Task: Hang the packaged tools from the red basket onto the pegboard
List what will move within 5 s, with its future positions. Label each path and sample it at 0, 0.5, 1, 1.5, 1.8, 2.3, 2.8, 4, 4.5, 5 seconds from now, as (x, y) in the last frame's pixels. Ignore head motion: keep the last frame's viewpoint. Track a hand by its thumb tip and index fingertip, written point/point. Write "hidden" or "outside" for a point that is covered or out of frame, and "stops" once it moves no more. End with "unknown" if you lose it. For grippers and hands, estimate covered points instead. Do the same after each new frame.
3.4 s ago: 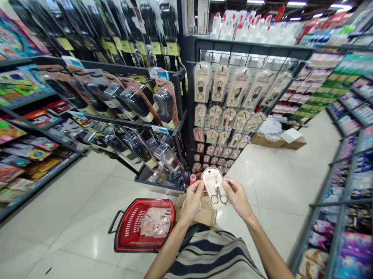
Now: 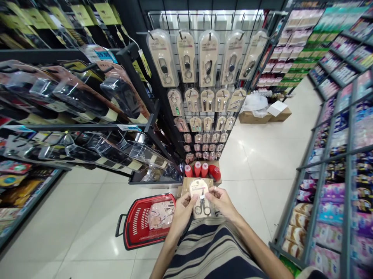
small scissors in beige blister pack: (200, 199) (201, 200) (199, 199) (201, 194) (200, 197) (197, 199) (199, 167) (203, 159) (200, 159) hidden
left hand: (198, 196)/(201, 192) (197, 202)/(200, 201) (198, 204)/(201, 199) (196, 195)/(198, 194) (193, 197)/(194, 196) (191, 200)/(191, 198) (195, 166)/(197, 165) (199, 160)/(200, 156) (199, 161)/(197, 157) (191, 166)/(191, 163)
right hand: (206, 195)/(206, 195) (208, 208)/(210, 210) (205, 205)/(211, 210) (210, 190)/(208, 187) (208, 193)/(207, 191) (204, 196)/(204, 194) (202, 166)/(204, 166) unknown

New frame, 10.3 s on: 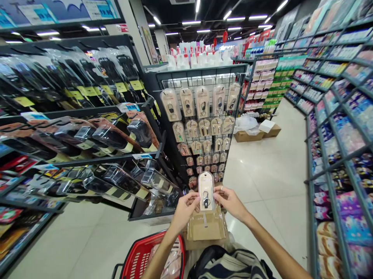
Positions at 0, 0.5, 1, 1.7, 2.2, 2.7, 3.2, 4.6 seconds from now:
black keychain in beige blister pack: (206, 191) (203, 220) (211, 222) (204, 236) (218, 218) (246, 203) (256, 193) (202, 211)
left hand: (202, 198)/(203, 197) (199, 226)/(201, 227) (205, 227)/(207, 229) (199, 241)/(202, 241) (212, 224)/(213, 224) (247, 208)/(243, 210) (259, 199)/(255, 202) unknown
right hand: (214, 194)/(212, 193) (209, 220)/(208, 222) (218, 225)/(217, 225) (210, 242)/(210, 241) (225, 223)/(223, 221) (255, 205)/(249, 205) (267, 191)/(259, 192) (209, 207)/(209, 208)

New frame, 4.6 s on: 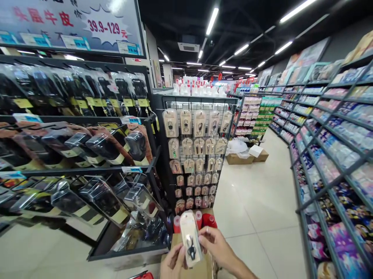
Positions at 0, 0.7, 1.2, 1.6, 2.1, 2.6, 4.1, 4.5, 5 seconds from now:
black keychain in beige blister pack: (191, 239) (211, 175) (216, 182) (212, 184) (203, 200) (210, 231) outside hidden hidden
right hand: (199, 233)/(198, 235) (221, 179)/(218, 179) (219, 196)/(216, 198) (220, 198)/(217, 199) (212, 213)/(209, 214) (221, 249)/(217, 247) unknown

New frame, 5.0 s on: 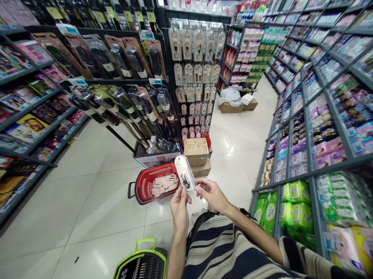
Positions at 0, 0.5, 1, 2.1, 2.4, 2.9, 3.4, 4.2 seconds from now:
black keychain in beige blister pack: (185, 173) (208, 159) (236, 146) (232, 151) (234, 150) (234, 153) (238, 153) (243, 149)
left hand: (186, 190)/(185, 185) (209, 174)/(206, 170) (241, 155)/(237, 156) (241, 160)/(237, 161) (243, 159)/(237, 160) (243, 161)/(238, 163) (243, 161)/(237, 163) (253, 158)/(246, 156)
right hand: (197, 188)/(194, 185) (219, 168)/(215, 170) (248, 149)/(243, 153) (254, 156)/(253, 159) (255, 155)/(252, 158) (252, 156)/(250, 159) (252, 159)/(247, 163) (255, 156)/(254, 163)

